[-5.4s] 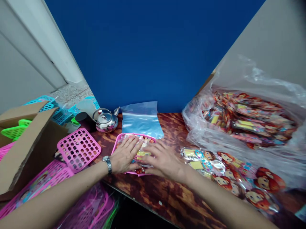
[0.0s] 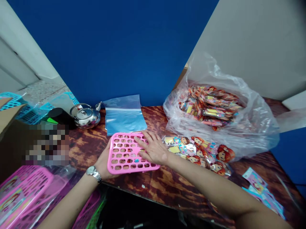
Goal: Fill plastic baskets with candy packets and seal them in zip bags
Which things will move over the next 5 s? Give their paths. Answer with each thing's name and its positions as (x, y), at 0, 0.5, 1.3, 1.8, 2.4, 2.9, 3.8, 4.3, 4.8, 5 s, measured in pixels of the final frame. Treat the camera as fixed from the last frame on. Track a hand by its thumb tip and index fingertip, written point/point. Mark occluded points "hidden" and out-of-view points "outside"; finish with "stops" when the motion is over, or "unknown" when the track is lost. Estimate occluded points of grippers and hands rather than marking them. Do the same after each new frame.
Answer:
left hand: (127, 158)/(129, 144) (114, 159)/(115, 151) (133, 173)/(138, 157) (130, 168)/(141, 157) (134, 169)/(142, 159) (134, 170)/(142, 159) (133, 168)/(141, 158) (133, 167)/(141, 157) (133, 168)/(141, 158) (133, 168)/(143, 160)
right hand: (138, 153)/(134, 137) (138, 152)/(134, 138) (138, 153)/(134, 139) (137, 143)/(136, 130) (132, 141)/(129, 135) (132, 139)/(128, 134) (131, 137)/(126, 132) (132, 134)/(129, 134) stops

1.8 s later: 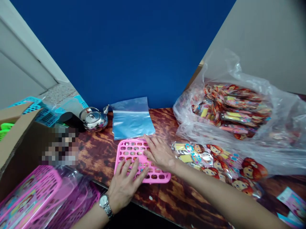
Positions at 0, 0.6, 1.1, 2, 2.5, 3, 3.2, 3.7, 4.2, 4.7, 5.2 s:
left hand: (137, 178)/(148, 168) (141, 179)/(149, 169) (140, 180)/(149, 170) (140, 178)/(148, 168) (139, 177)/(148, 167) (139, 178)/(148, 168) (140, 178)/(151, 171) (139, 177)/(150, 168) (140, 179)/(151, 169) (143, 187)/(154, 175) (147, 177)/(150, 166)
right hand: (144, 151)/(143, 136) (139, 148)/(136, 141) (139, 146)/(135, 140) (138, 144)/(133, 138) (139, 140)/(136, 140) stops

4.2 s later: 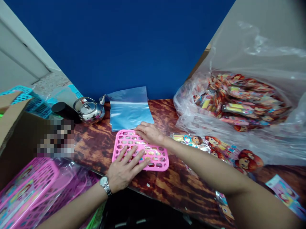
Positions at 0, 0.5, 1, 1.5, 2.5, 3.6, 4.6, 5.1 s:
left hand: (138, 168)/(149, 160) (141, 176)/(152, 166) (145, 167)/(149, 157) (147, 169)/(147, 134) (147, 168)/(149, 137) (146, 167)/(150, 139) unknown
right hand: (136, 131)/(134, 131) (137, 132)/(135, 133) (136, 132)/(136, 133) (138, 132)/(137, 131) (148, 123)/(144, 124) (150, 174)/(145, 153) (165, 136)/(161, 133) (160, 128)/(162, 135)

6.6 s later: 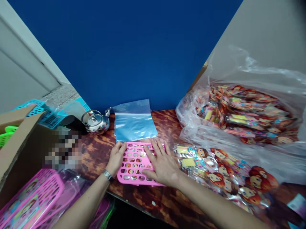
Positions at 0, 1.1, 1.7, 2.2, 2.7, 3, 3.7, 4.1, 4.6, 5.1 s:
pink perforated basket lid: (142, 163) (143, 162) (143, 161) (150, 173) (155, 167) (157, 165) stops
pink basket of candy packets: (142, 167) (142, 166) (142, 164) (150, 175) (155, 169) (157, 167) stops
clear zip bag: (134, 123) (134, 123) (134, 123) (134, 125) (134, 126) (138, 126) (137, 127) (135, 128) (133, 133) (130, 134)
left hand: (127, 143)/(124, 150) (135, 158)/(133, 144) (139, 156)/(136, 143) (141, 166)/(143, 147) (152, 163)/(157, 147) (134, 125)/(133, 116) (134, 123)/(135, 121) (135, 125)/(131, 129) (140, 131)/(128, 132) (119, 109)/(118, 114)

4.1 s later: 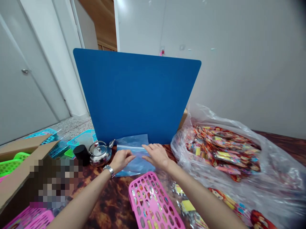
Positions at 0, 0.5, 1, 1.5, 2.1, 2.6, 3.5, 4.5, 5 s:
pink perforated basket lid: (153, 204) (153, 204) (153, 204) (153, 204) (153, 204) (153, 204) (153, 204) (153, 204) (155, 212)
pink basket of candy packets: (153, 207) (153, 207) (153, 207) (153, 207) (153, 207) (153, 207) (153, 207) (153, 207) (155, 216)
clear zip bag: (135, 160) (133, 163) (130, 164) (131, 169) (133, 172) (133, 172) (140, 172) (133, 137) (140, 162)
left hand: (135, 156)/(131, 160) (139, 161)/(129, 162) (126, 142)/(123, 146) (135, 187)/(132, 193) (109, 180)/(123, 169) (114, 181)/(123, 162) (125, 189)/(140, 173) (118, 167)/(117, 158) (128, 192)/(128, 179)
right hand: (143, 156)/(144, 148) (142, 158)/(138, 155) (143, 177)/(144, 181) (143, 188)/(144, 186) (149, 176)/(145, 177) (146, 175)/(141, 167) (157, 166)/(153, 160) (152, 153)/(148, 143) (153, 175)/(148, 167)

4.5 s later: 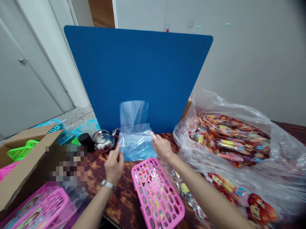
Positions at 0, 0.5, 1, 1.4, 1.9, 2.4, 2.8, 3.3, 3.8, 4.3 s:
pink perforated basket lid: (156, 192) (157, 192) (161, 204) (163, 207) (159, 202) (158, 201) (159, 205) (161, 208) stops
pink basket of candy packets: (156, 195) (157, 195) (161, 207) (163, 210) (159, 206) (158, 205) (159, 209) (161, 212) stops
clear zip bag: (135, 125) (143, 150) (145, 156) (150, 160) (145, 158) (143, 157) (141, 158) (140, 157) (140, 159) (139, 166)
left hand: (121, 153)/(119, 145) (131, 175)/(131, 164) (136, 174)/(131, 165) (140, 185)/(139, 174) (135, 191)/(136, 182) (132, 179)/(129, 174) (133, 174)/(132, 175) (130, 176)/(131, 172) (130, 175)/(132, 178) (133, 207)/(140, 200)
right hand: (154, 141)/(150, 131) (155, 161)/(150, 154) (154, 162)/(153, 152) unknown

